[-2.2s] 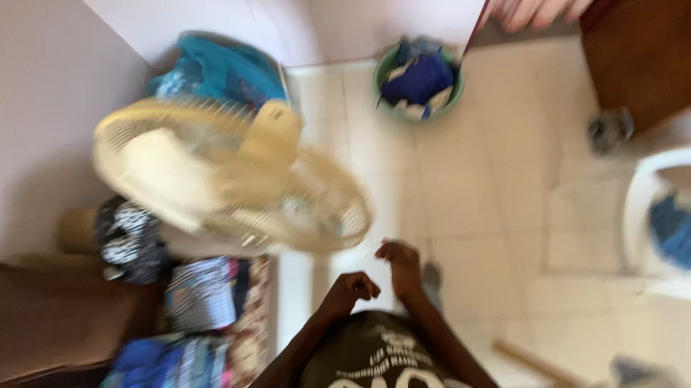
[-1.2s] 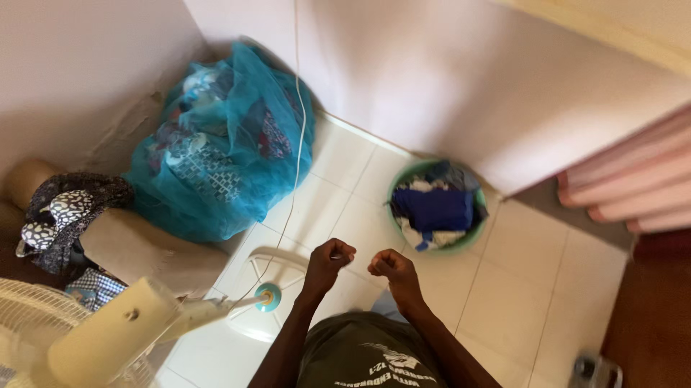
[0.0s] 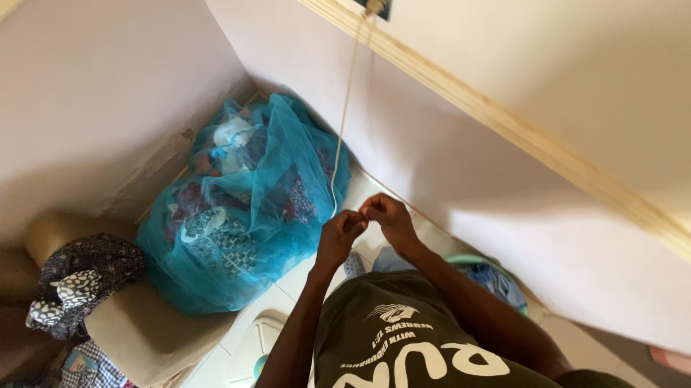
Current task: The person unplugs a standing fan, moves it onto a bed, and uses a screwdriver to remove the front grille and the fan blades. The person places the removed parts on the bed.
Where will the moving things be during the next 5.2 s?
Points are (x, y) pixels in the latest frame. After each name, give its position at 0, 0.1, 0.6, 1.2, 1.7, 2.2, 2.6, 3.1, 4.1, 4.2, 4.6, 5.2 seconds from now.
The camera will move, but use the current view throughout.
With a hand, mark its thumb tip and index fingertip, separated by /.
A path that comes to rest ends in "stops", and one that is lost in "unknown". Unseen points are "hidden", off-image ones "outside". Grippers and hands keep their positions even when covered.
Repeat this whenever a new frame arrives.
white power cord with plug: (373, 9) (373, 9) (373, 9) (374, 13) (311, 227) (262, 308) (258, 381) outside outside outside outside outside
left hand: (364, 225)/(361, 223) (360, 203)/(356, 199) (373, 132)/(367, 124) (350, 197)/(343, 192) (334, 257)/(318, 253) outside outside outside outside outside outside outside
right hand: (366, 209)/(365, 210) (359, 186)/(358, 187) (370, 16)/(359, 19) (370, 8)/(361, 10) (310, 226)/(320, 242) (242, 318)/(253, 332) outside outside outside outside outside outside

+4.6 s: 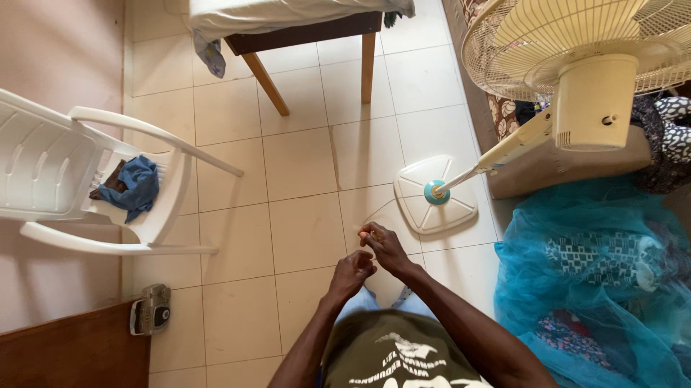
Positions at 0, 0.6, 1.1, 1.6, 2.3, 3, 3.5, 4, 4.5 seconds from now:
white power cord with plug: (366, 233) (370, 218) (356, 210) (408, 211) stops
left hand: (374, 267)/(370, 257) (372, 285)/(364, 273) (367, 253)/(361, 244) (371, 252)/(369, 248) (323, 294)/(325, 292) (406, 255)/(413, 253) (435, 260)/(437, 258) (425, 248)/(427, 244) (535, 175)/(522, 139)
right hand: (361, 233)/(362, 236) (373, 236)/(371, 236) (359, 227)/(364, 223) (359, 234)/(357, 228) (411, 264)/(411, 260) (450, 267)/(448, 261) (486, 291)/(482, 285) (466, 242)/(464, 247) (507, 179)/(504, 182)

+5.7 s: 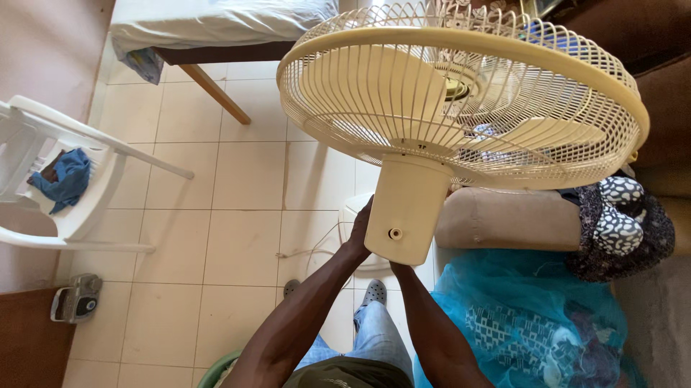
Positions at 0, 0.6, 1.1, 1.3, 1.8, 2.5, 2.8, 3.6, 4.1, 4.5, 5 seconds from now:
right hand: (404, 224)/(394, 209) (403, 227)/(398, 211) (393, 227)/(396, 213) (400, 225)/(392, 215) (406, 224)/(393, 215) (405, 226)/(394, 213) (408, 224)/(393, 211) (396, 228)/(395, 217) (367, 264)/(376, 262) (389, 227)/(392, 225) (393, 221)/(393, 218)

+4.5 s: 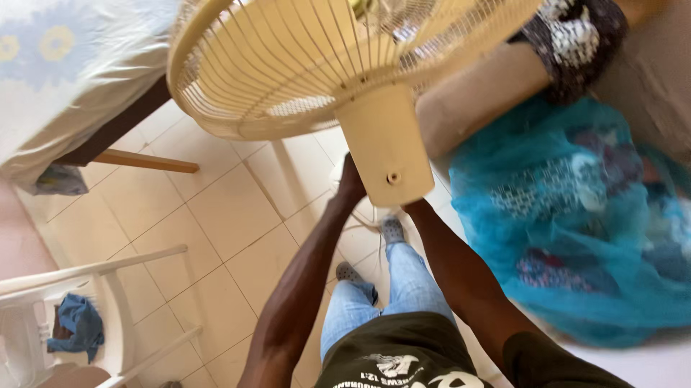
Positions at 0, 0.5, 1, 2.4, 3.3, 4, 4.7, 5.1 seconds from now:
right hand: (380, 174)/(381, 171) (381, 167)/(378, 165) (388, 171)/(384, 169) (377, 172)/(374, 168) (382, 162)/(377, 158) (347, 191)/(348, 187) (155, 162)/(128, 159) (138, 102)/(122, 106)

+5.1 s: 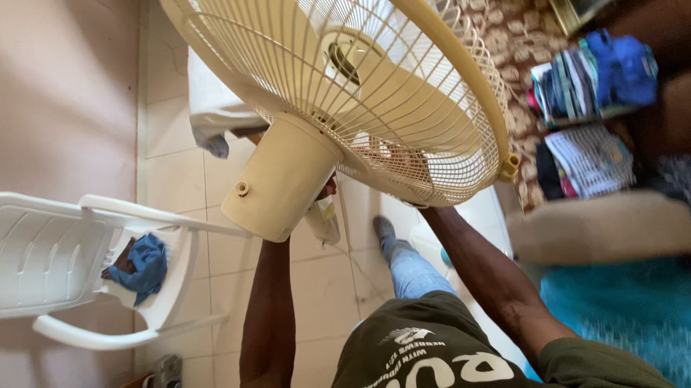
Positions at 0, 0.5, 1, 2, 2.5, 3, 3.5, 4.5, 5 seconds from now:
left hand: (319, 188)/(321, 168) (305, 69)/(306, 51) (290, 19)/(294, 19) outside outside outside outside outside outside
right hand: (413, 137)/(386, 130) (384, 56)/(361, 59) (368, 8)/(341, 11) outside outside outside/(359, 7) outside outside outside

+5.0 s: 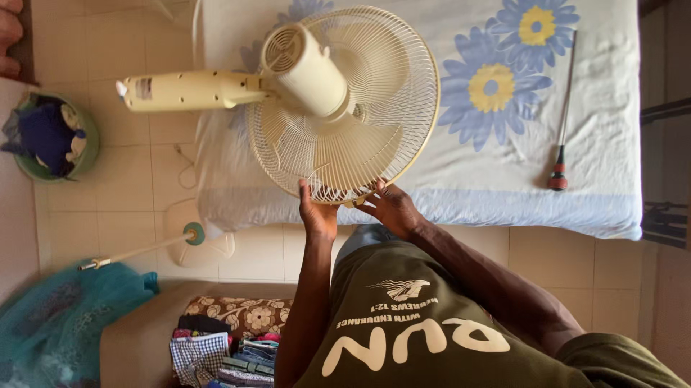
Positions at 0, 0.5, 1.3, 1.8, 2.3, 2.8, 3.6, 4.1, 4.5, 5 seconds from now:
left hand: (300, 185)/(313, 172) (283, 182)/(291, 174) (234, 186)/(237, 181) (219, 185)/(236, 177) (255, 185)/(254, 180) (343, 174)/(342, 182) (282, 107)/(269, 89) (306, 119)/(286, 107) (332, 118)/(308, 110) (350, 113)/(316, 107)
right hand: (380, 181)/(362, 177) (432, 142)/(406, 130) (370, 180)/(369, 156) (359, 186)/(359, 154) (393, 155)/(392, 135) (439, 81)/(422, 81) (409, 128)/(403, 120) (442, 43)/(421, 48) (435, 102)/(431, 90) (564, 164)/(570, 160)

